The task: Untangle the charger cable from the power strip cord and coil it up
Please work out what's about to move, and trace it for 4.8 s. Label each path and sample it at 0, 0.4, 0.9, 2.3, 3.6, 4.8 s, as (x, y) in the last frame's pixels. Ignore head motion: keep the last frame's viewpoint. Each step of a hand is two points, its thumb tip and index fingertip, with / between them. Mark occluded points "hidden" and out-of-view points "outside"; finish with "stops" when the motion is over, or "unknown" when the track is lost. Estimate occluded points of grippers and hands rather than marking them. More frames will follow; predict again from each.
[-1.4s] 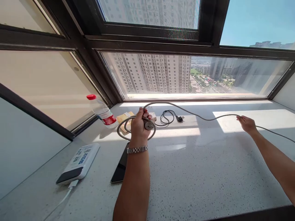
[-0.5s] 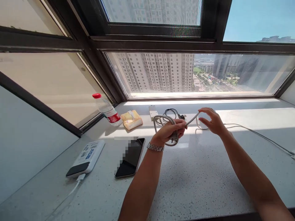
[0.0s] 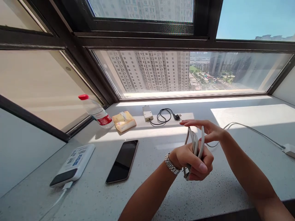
white power strip with grey cord: (195, 146) (200, 135) (198, 135) (199, 133) (206, 139) (186, 124)
left hand: (205, 172)/(194, 171) (211, 154)/(215, 143) (203, 123)/(205, 144) (211, 152)/(207, 149) (211, 151)/(207, 152) (196, 129)/(197, 127)
right hand: (198, 145)/(184, 129) (198, 127)/(196, 126) (195, 123)/(193, 120) (197, 123)/(195, 125) (204, 110)/(209, 117) (202, 129)/(206, 131)

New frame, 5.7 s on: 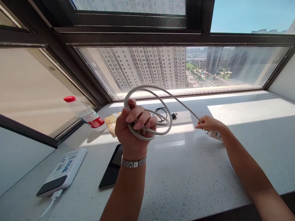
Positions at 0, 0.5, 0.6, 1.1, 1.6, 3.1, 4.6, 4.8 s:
white power strip with grey cord: (150, 120) (155, 114) (165, 119) (185, 126) (194, 131) (194, 113) (178, 111) (184, 113)
left hand: (125, 104)/(127, 103) (169, 114)/(168, 108) (183, 121)/(183, 118) (195, 138)/(196, 138) (184, 130)/(181, 129) (174, 124)/(176, 123) (178, 115)/(174, 111) (184, 120)/(177, 111)
right hand: (194, 128)/(202, 129) (188, 146)/(199, 143) (187, 150)/(200, 145) (197, 154)/(205, 146) (199, 153)/(190, 131) (202, 108)/(192, 111) (196, 107)/(196, 108) (184, 116)/(183, 119)

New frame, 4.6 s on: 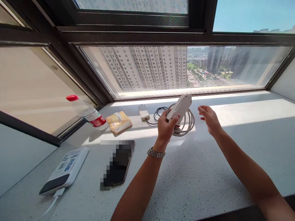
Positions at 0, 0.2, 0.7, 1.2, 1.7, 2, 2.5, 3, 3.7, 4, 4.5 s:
white power strip with grey cord: (180, 110) (186, 113) (206, 115) (225, 122) (218, 127) (219, 127) (246, 118) (242, 125) stops
left hand: (180, 115)/(176, 111) (186, 120)/(179, 111) (198, 131)/(200, 113) (214, 137)/(215, 125) (209, 132)/(204, 121) (208, 131)/(200, 121) (197, 124)/(196, 124) (197, 128)/(198, 129) (197, 129)/(197, 131) stops
right hand: (198, 107)/(198, 108) (186, 116)/(185, 119) (201, 113)/(197, 112) (221, 124)/(215, 119) (215, 127)/(206, 119) (213, 128)/(208, 123) (234, 119)/(236, 114) (240, 133)/(238, 124) (238, 135)/(239, 127) (238, 128)/(239, 121) (240, 132)/(238, 122)

